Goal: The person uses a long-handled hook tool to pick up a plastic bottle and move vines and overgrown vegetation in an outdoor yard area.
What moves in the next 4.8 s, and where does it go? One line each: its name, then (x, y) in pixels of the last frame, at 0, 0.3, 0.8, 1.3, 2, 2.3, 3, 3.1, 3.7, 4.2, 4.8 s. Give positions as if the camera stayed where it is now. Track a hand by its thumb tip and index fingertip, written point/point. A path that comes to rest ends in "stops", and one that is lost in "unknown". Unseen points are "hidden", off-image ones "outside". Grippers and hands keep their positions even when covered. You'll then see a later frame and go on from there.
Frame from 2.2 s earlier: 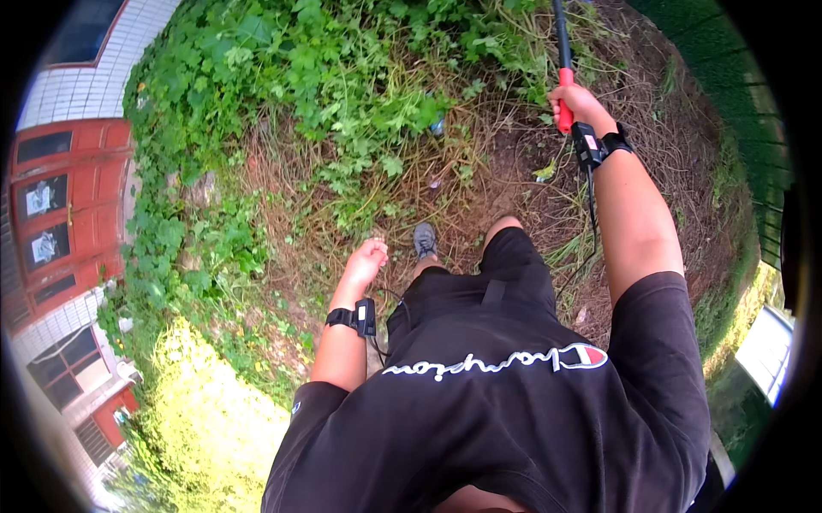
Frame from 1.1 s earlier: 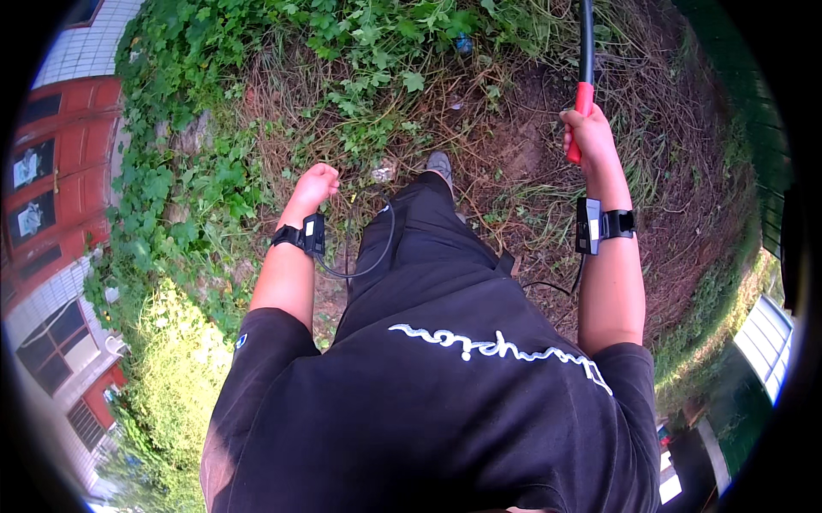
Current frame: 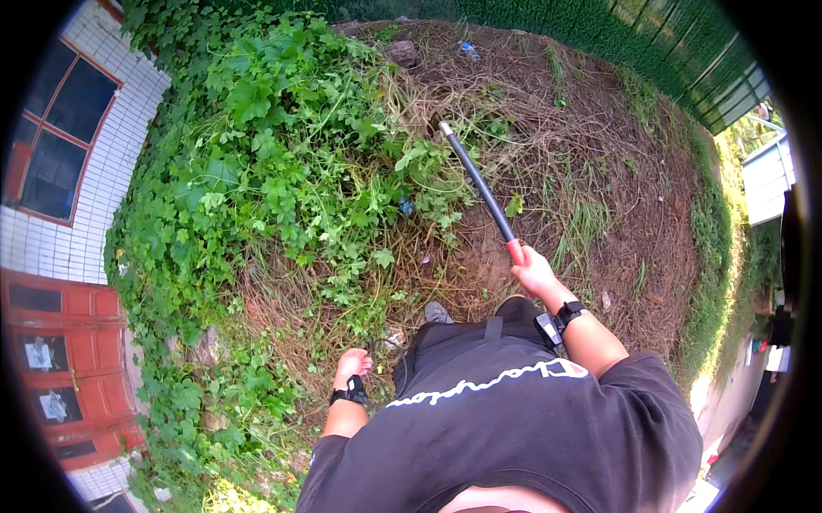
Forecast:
long-handled sickle with red grip: (482, 189) (490, 170) (517, 86) (609, 43) (505, 186) (490, 175) (496, 219) (501, 221) (538, 275) (478, 298) (478, 307)
tangle of dry vines: (450, 126) (450, 125) (450, 125) (450, 125) (452, 125) (438, 125) (441, 141) (440, 143) (466, 166) (428, 176) (425, 174)
left hand: (363, 352)/(366, 352) (360, 325)/(366, 328) (377, 373)/(383, 377) (386, 313)/(390, 315) (381, 317)/(384, 319) (364, 338)/(369, 340) (380, 310)/(383, 312) (395, 309)/(397, 311) (542, 311)/(542, 319) (490, 321)/(486, 326) (443, 335)/(447, 337)
right hand: (516, 269)/(520, 261) (509, 259)/(513, 247) (519, 146)/(523, 154) (599, 91)/(602, 94) (491, 229)/(493, 229) (482, 218)/(487, 216) (491, 274)/(495, 272) (497, 280)/(500, 278) (531, 344)/(529, 335) (469, 371)/(469, 366) (463, 367)/(467, 365)

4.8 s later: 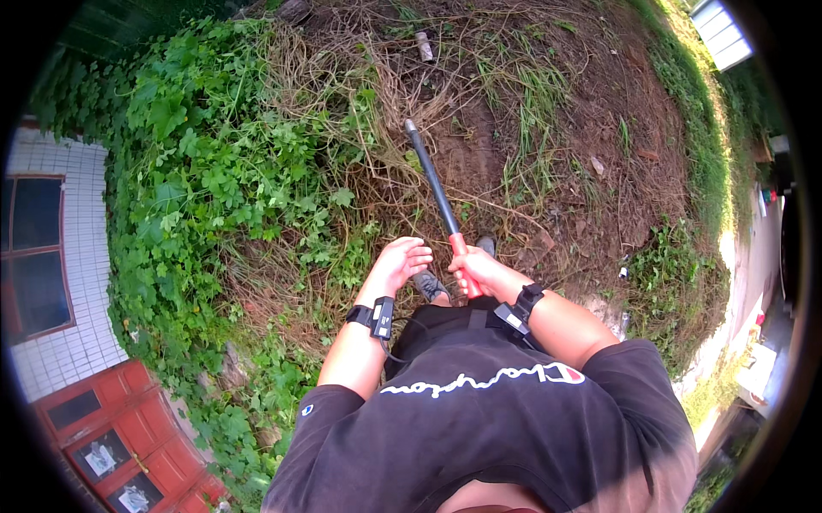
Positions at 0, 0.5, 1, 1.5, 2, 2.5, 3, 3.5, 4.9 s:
long-handled sickle with red grip: (438, 192) (447, 180) (538, 119) (550, 114) (462, 31) (457, 10) (485, 61) (571, 220) (528, 167)
tangle of dry vines: (344, 96) (347, 99) (359, 85) (359, 85) (359, 85) (359, 85) (359, 85) (385, 87) (391, 90)
left hand: (415, 239)/(422, 241) (355, 330)/(359, 330) (375, 308)/(377, 306) (383, 320)/(385, 320) (369, 309)/(372, 309) (352, 316)/(355, 319) (365, 291)/(368, 290) (375, 322)/(377, 322) (383, 368)/(386, 368)
right hand: (450, 267)/(454, 263) (470, 244)/(474, 240) (516, 182)/(520, 179) (552, 169)/(556, 171) (480, 63)/(488, 69) (465, 30)/(474, 38) (508, 89)/(518, 95) (588, 248)/(593, 256) (558, 214)/(561, 210)

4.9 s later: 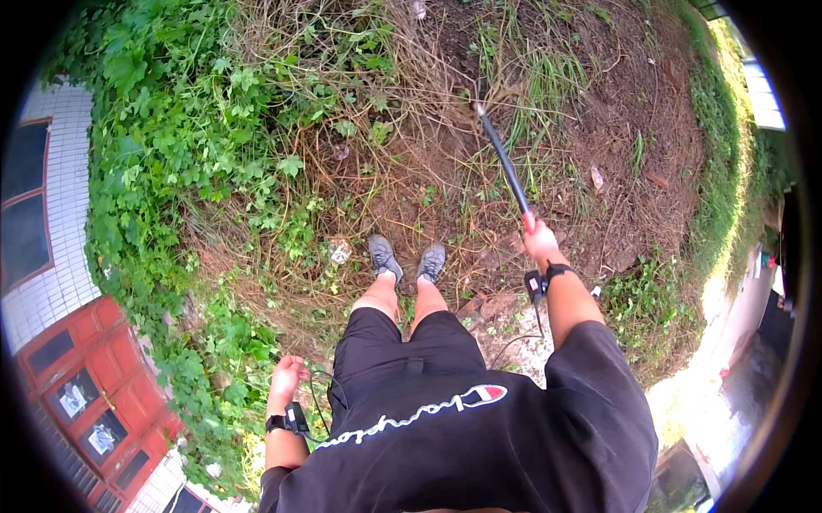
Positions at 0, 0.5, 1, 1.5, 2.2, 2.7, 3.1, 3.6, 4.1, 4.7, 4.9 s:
long-handled sickle with red grip: (507, 169) (517, 202) (507, 210) (496, 257) (552, 254) (544, 236) (561, 126) (511, 110) (569, 124) (637, 149) (581, 85)
tangle of dry vines: (347, 54) (345, 55) (345, 55) (345, 55) (366, 54) (350, 64) stops
left hand: (299, 362)/(303, 362) (313, 310)/(316, 313) (312, 311)/(315, 313) (330, 295)/(332, 298) (313, 300)/(315, 302) (310, 288)/(313, 291) (301, 328)/(302, 331) (294, 347)/(298, 347) (318, 312)/(321, 312) (291, 341)/(295, 343) (288, 373)/(291, 373)
right hand: (528, 234)/(534, 229) (542, 280)/(546, 274) (521, 290)/(526, 284) (526, 348)/(537, 339) (543, 331)/(548, 327) (548, 323)/(551, 312) (549, 211)/(556, 209) (515, 182)/(518, 180) (525, 424)/(520, 428) (606, 172)/(610, 180) (552, 90)/(558, 96)

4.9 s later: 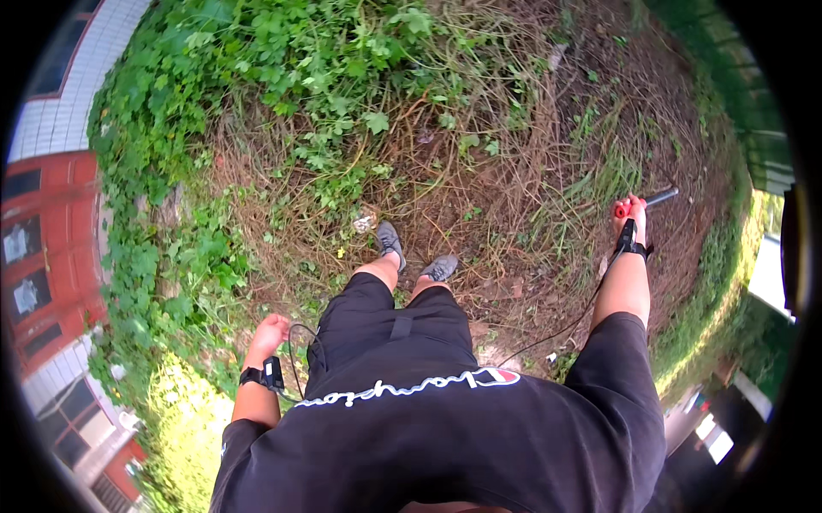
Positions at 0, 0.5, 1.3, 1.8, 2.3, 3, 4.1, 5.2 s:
long-handled sickle with red grip: (649, 201) (431, 125) (499, 156) (504, 184) (473, 180) (477, 195) (325, 222) (191, 250)
tangle of dry vines: (475, 80) (441, 47) (460, 68) (457, 75) (444, 75) (458, 82) (397, 111) (313, 135)
left hand: (285, 321)/(288, 322) (287, 338)/(291, 338) (324, 355)/(327, 355) (321, 328)/(324, 328) (297, 325)/(301, 327) (328, 384)/(331, 383) (304, 464)/(308, 465) (204, 382)/(205, 382)
right hand: (626, 192)/(629, 199) (410, 167)/(415, 171) (488, 204)/(494, 206) (495, 255)/(501, 250) (470, 236)/(475, 242) (484, 232)/(488, 237) (324, 222)/(325, 222) (202, 256)/(205, 258)

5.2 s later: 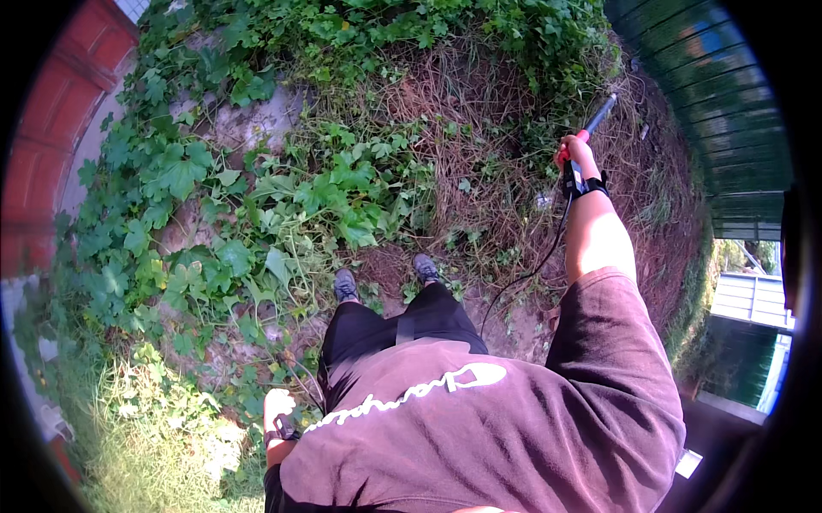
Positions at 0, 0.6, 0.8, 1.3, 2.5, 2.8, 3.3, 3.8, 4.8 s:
long-handled sickle with red grip: (591, 126) (536, 144) (539, 148) (594, 199) (641, 319) (646, 250) (621, 156) (615, 158) (609, 160)
tangle of dry vines: (591, 115) (570, 124) (570, 125) (563, 124) stops
left hand: (281, 392)/(281, 392) (248, 311)/(250, 312) (291, 301)/(294, 300) (289, 304)/(290, 305) (750, 332)/(754, 334) (702, 255)/(695, 257) (596, 240)/(587, 234) (595, 242)/(586, 237) (591, 246)/(582, 240)
right hand: (562, 140)/(565, 143) (491, 169)/(495, 171) (499, 174)/(503, 176) (546, 205)/(548, 207) (612, 348)/(613, 349) (626, 282)/(628, 284) (621, 192)/(619, 191) (614, 196)/(611, 194) (603, 198)/(602, 198)

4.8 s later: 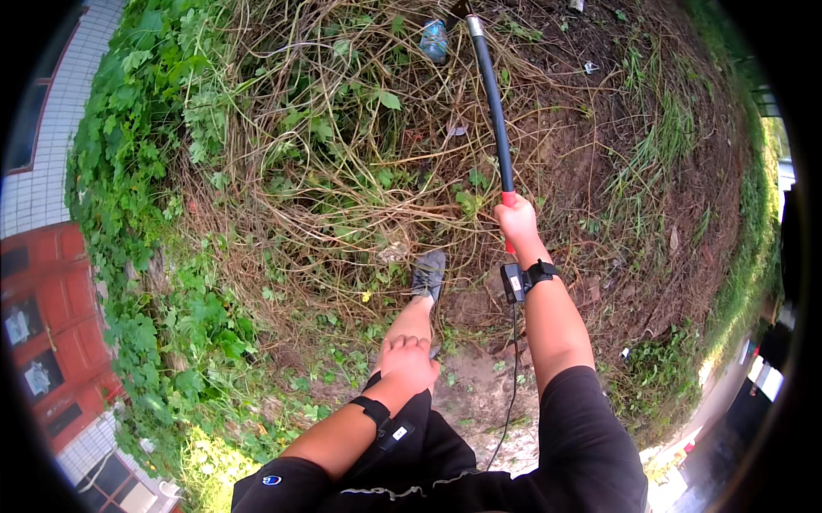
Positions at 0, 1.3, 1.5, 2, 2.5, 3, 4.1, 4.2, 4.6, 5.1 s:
long-handled sickle with red grip: (496, 113) (505, 98) (505, 105) (481, 122) (499, 57) (592, 120) (777, 221) hidden hidden (720, 75)
plastic bottle with blue label: (434, 40) (434, 40) (434, 40) (432, 33) outside outside hidden hidden hidden hidden
left hand: (433, 360)/(421, 345) (432, 356)/(421, 342) (431, 357)/(420, 344) (435, 354)/(424, 341) (444, 319)/(437, 308) (351, 329)/(347, 333) (486, 247)/(470, 248) (516, 229)/(495, 230) (537, 146)/(525, 154) (492, 88)/(496, 94)
right hand: (500, 210)/(501, 208) (497, 203)/(498, 200) (481, 201)/(482, 201) (482, 229)/(481, 220) (546, 168)/(548, 160) (642, 284)/(644, 273) (746, 334)/(747, 335) (752, 329)/(753, 330) (757, 250)/(758, 248) (730, 138)/(731, 140)

